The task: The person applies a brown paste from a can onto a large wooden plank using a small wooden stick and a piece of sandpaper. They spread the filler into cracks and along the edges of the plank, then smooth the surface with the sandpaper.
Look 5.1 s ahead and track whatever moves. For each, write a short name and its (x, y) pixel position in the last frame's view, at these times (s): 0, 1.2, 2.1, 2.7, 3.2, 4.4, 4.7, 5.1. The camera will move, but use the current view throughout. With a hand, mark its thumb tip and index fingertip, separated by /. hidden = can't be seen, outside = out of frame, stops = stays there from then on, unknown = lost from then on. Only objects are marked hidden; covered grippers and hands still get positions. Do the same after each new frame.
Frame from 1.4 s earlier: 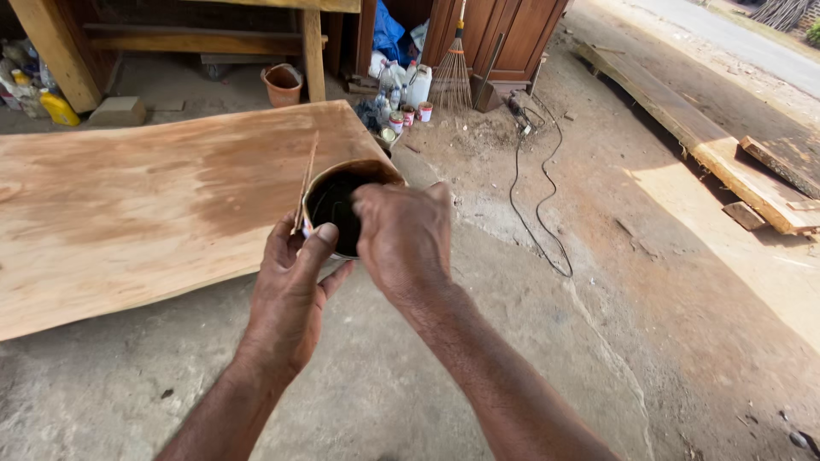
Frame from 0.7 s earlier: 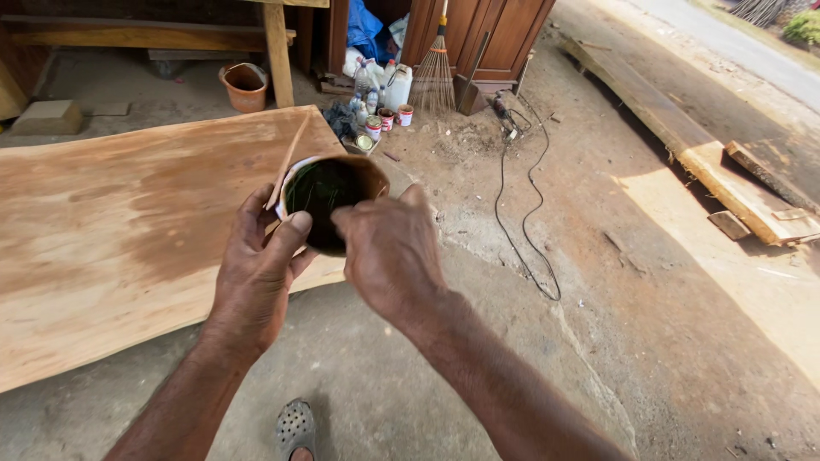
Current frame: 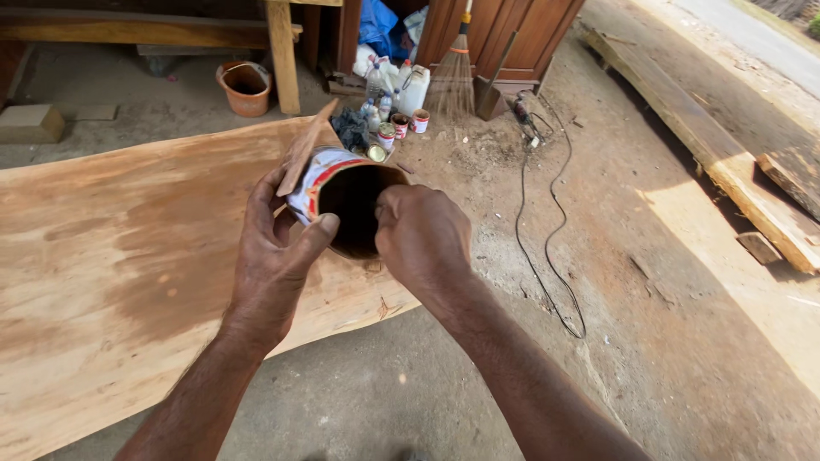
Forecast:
red and white filler can: (343, 202) (366, 344) (537, 207) (605, 133) (529, 56) (483, 75) (458, 130) (430, 186)
small wooden stick: hidden hidden hidden hidden hidden hidden (473, 92) (456, 136)
flat brown piece of sandpaper: (306, 147) (319, 320) (499, 183) (569, 106) (496, 39) (477, 81) (455, 136) (426, 192)
left hand: (331, 221)/(285, 171) (383, 364)/(302, 342) (556, 223)/(475, 208) (624, 133)/(553, 128) (545, 53)/(487, 64) (497, 64)/(480, 102) (476, 123)/(459, 158) (440, 181)/(427, 208)
right hand: (389, 214)/(388, 230) (380, 359)/(374, 368) (572, 234)/(560, 235) (592, 164)/(586, 167) (534, 91)/(535, 95) (483, 63)/(479, 70) (455, 118)/(454, 120) (433, 185)/(431, 185)

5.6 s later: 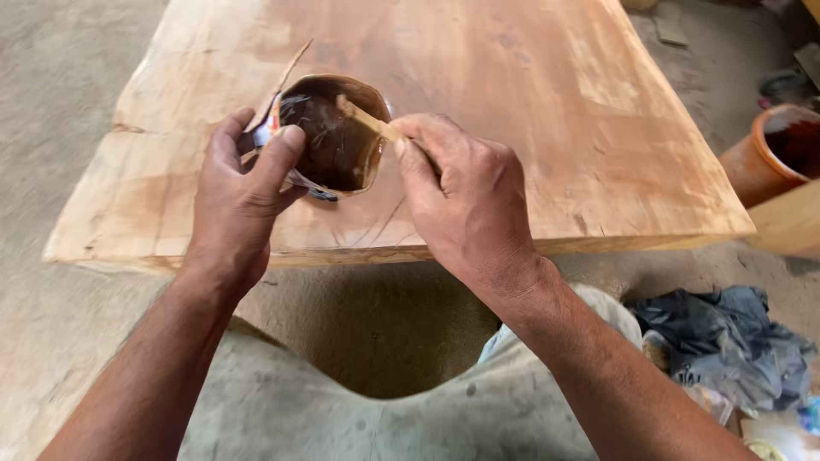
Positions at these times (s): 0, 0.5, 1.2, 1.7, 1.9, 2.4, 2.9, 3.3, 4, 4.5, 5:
red and white filler can: (327, 136) (258, 145) (210, 178) (114, 224) (107, 245) (193, 230) (180, 245) (215, 281) (196, 238) (184, 231) (235, 192)
small wooden stick: (368, 120) (456, 152) (455, 160) (451, 173) (408, 177) (420, 211) (448, 208) (494, 202) stops
flat brown piece of sandpaper: (281, 85) hidden hidden (116, 312) (134, 290) (180, 233) (231, 169) (301, 175) (486, 150) (399, 187) (404, 212)
left hand: (291, 133)/(251, 112) (199, 141)/(227, 135) (109, 176)/(162, 165) outside/(80, 203) outside/(79, 221) (61, 239)/(166, 215) (30, 251)/(180, 215) (48, 283)/(226, 234) (65, 221)/(193, 196) (51, 224)/(167, 205) (149, 195)/(175, 169)
right hand: (410, 148)/(398, 136) (473, 178)/(464, 156) (476, 176)/(476, 168) (471, 187)/(473, 188) (432, 186)/(428, 189) (450, 216)/(448, 221) (445, 154)/(446, 147) (304, 240)/(293, 200) (502, 120)/(510, 125) (442, 179)/(412, 181) (446, 203)/(419, 194)

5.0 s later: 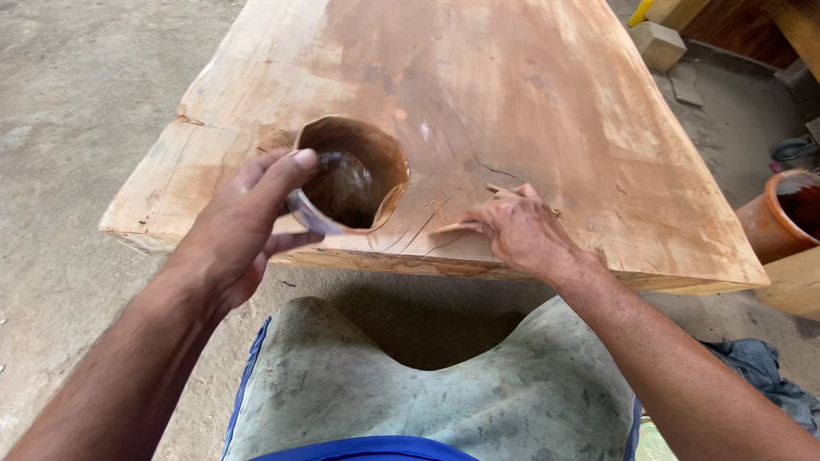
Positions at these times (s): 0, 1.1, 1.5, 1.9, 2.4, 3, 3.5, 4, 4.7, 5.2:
red and white filler can: (348, 177) (407, 98) (319, 144) (291, 147) (276, 145) (283, 143) (282, 150) (271, 153) (251, 153) (269, 148)
flat brown piece of sandpaper: (456, 230) (542, 197) (462, 211) (469, 216) (463, 193) (455, 203) (447, 228) (426, 222) (443, 214) (452, 228)
left hand: (310, 158)/(304, 160) (435, 116)/(364, 53) (308, 142)/(258, 130) (266, 148)/(219, 141) (247, 153)/(200, 146) (246, 148)/(226, 142) (237, 153)/(222, 149) (227, 155)/(221, 153) (206, 158)/(210, 159) (220, 148)/(228, 149)
right hand: (493, 227)/(471, 217) (554, 213)/(550, 196) (488, 205)/(461, 205) (493, 203)/(466, 209) (495, 198)/(475, 199) (479, 211)/(460, 208) (466, 221)/(445, 222) (454, 232)/(438, 226) (489, 218)/(452, 214) (479, 225)/(449, 221)

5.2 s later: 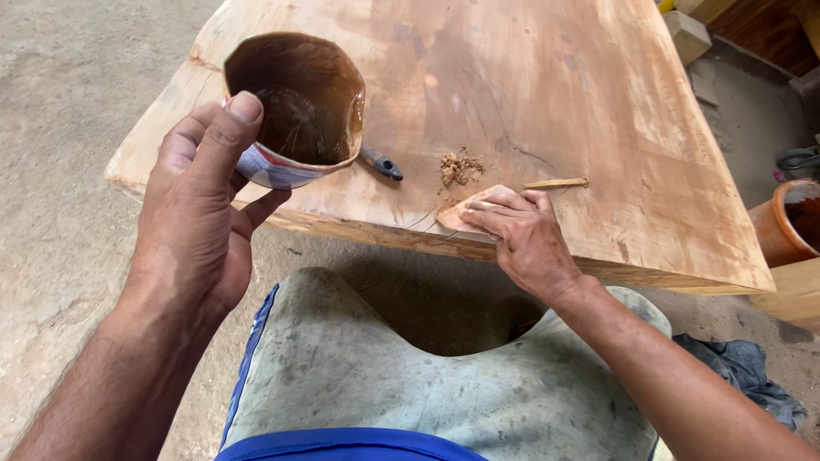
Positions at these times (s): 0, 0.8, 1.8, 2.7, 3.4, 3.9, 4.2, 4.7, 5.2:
red and white filler can: (295, 109) (327, 91) (367, 89) (375, 87) (368, 80) (369, 75) (358, 75) (344, 73) (363, 72)
flat brown piece of sandpaper: (466, 215) (526, 154) (538, 169) (531, 167) (586, 147) (542, 162) (547, 165) (571, 132) (535, 107)
left hand: (245, 103)/(245, 104) (283, 94)/(272, 97) (328, 81)/(315, 89) (335, 73)/(325, 85) (316, 68)/(318, 83) (323, 70)/(319, 82) (318, 60)/(316, 74) (288, 70)/(289, 78) (302, 68)/(309, 75)
right hand: (494, 216)/(463, 208) (556, 166)/(535, 170) (578, 173)/(549, 172) (562, 168)/(539, 170) (589, 153)/(586, 156) (573, 168)/(546, 160) (571, 184)/(549, 174) (575, 139)/(581, 142) (511, 142)/(506, 143)

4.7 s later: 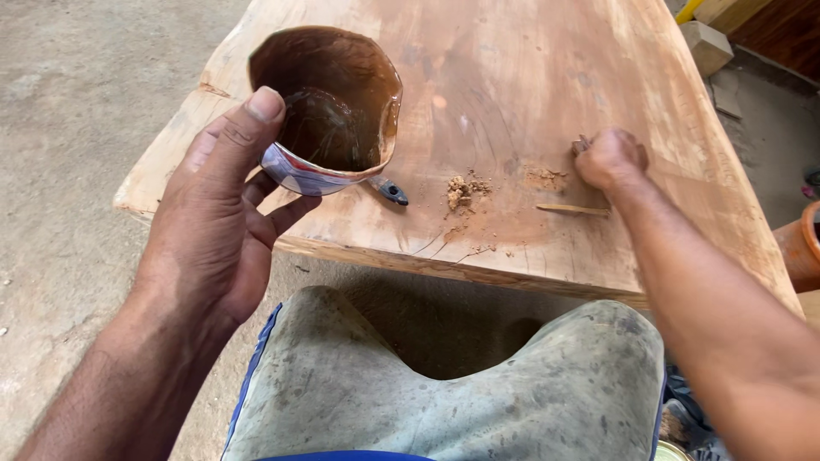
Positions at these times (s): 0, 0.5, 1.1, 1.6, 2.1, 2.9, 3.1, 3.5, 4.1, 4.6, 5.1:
red and white filler can: (324, 109) (343, 109) (331, 122) (347, 130) (342, 122) (357, 121) (351, 130) (353, 132) (331, 122) (316, 135) (309, 132)
flat brown piece of sandpaper: (579, 146) (540, 122) (518, 181) (550, 152) (531, 175) (550, 153) (535, 156) (505, 161) (538, 194) (538, 177) (530, 179)
left hand: (259, 115)/(272, 113) (272, 113)/(292, 109) (273, 111)/(286, 117) (287, 120)/(307, 120) (280, 111)/(296, 116) (288, 114)/(305, 118) (300, 115)/(303, 126) (299, 118)/(302, 126) (268, 111)/(272, 126) (263, 125)/(254, 139) (260, 126)/(239, 133)
right hand: (583, 154)/(590, 157) (515, 158)/(510, 159) (543, 198)/(525, 188) (568, 147)/(549, 146) (565, 196)/(531, 175) (543, 163)/(562, 175) (501, 160)/(503, 182) (522, 166)/(518, 173) (567, 195)/(547, 195) (572, 190)/(549, 186) (568, 201)/(543, 195)

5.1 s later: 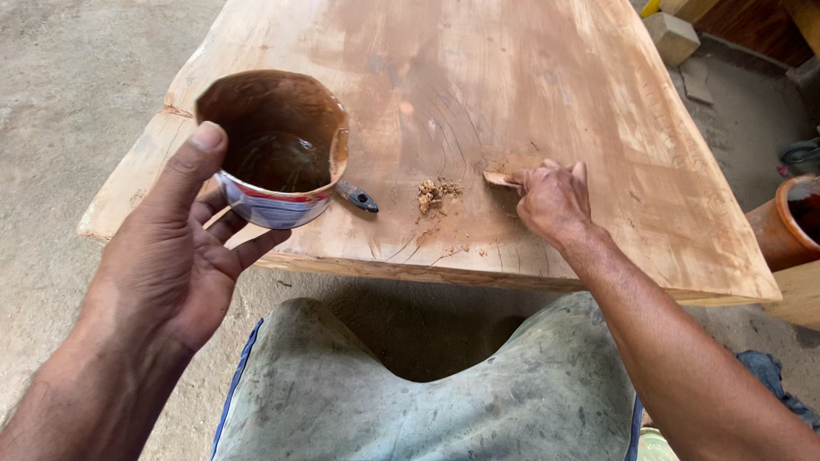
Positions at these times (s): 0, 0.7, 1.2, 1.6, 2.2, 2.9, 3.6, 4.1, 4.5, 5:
red and white filler can: (274, 147) (256, 146) (259, 166) (194, 194) (158, 232) (177, 216) (174, 220) (155, 197) (173, 192) (183, 186)
flat brown piece of sandpaper: (504, 179) (452, 141) (449, 176) (507, 153) (428, 96) (441, 67) (445, 95) (448, 90) (451, 85) (459, 137)
left hand: (220, 144)/(207, 153) (189, 153)/(194, 154) (198, 161)/(196, 166) (108, 194)/(166, 196) (61, 242)/(141, 228) (83, 221)/(161, 215) (90, 218)/(156, 222) (64, 190)/(134, 204) (87, 185)/(160, 192) (95, 182)/(158, 176)
right hand: (542, 197)/(517, 194) (513, 168)/(511, 170) (480, 183)/(464, 185) (532, 161)/(511, 154) (452, 108)/(451, 107) (446, 75)/(443, 71) (456, 99)/(458, 115) (392, 118)/(395, 134) (466, 90)/(447, 86) (482, 141)/(462, 142)

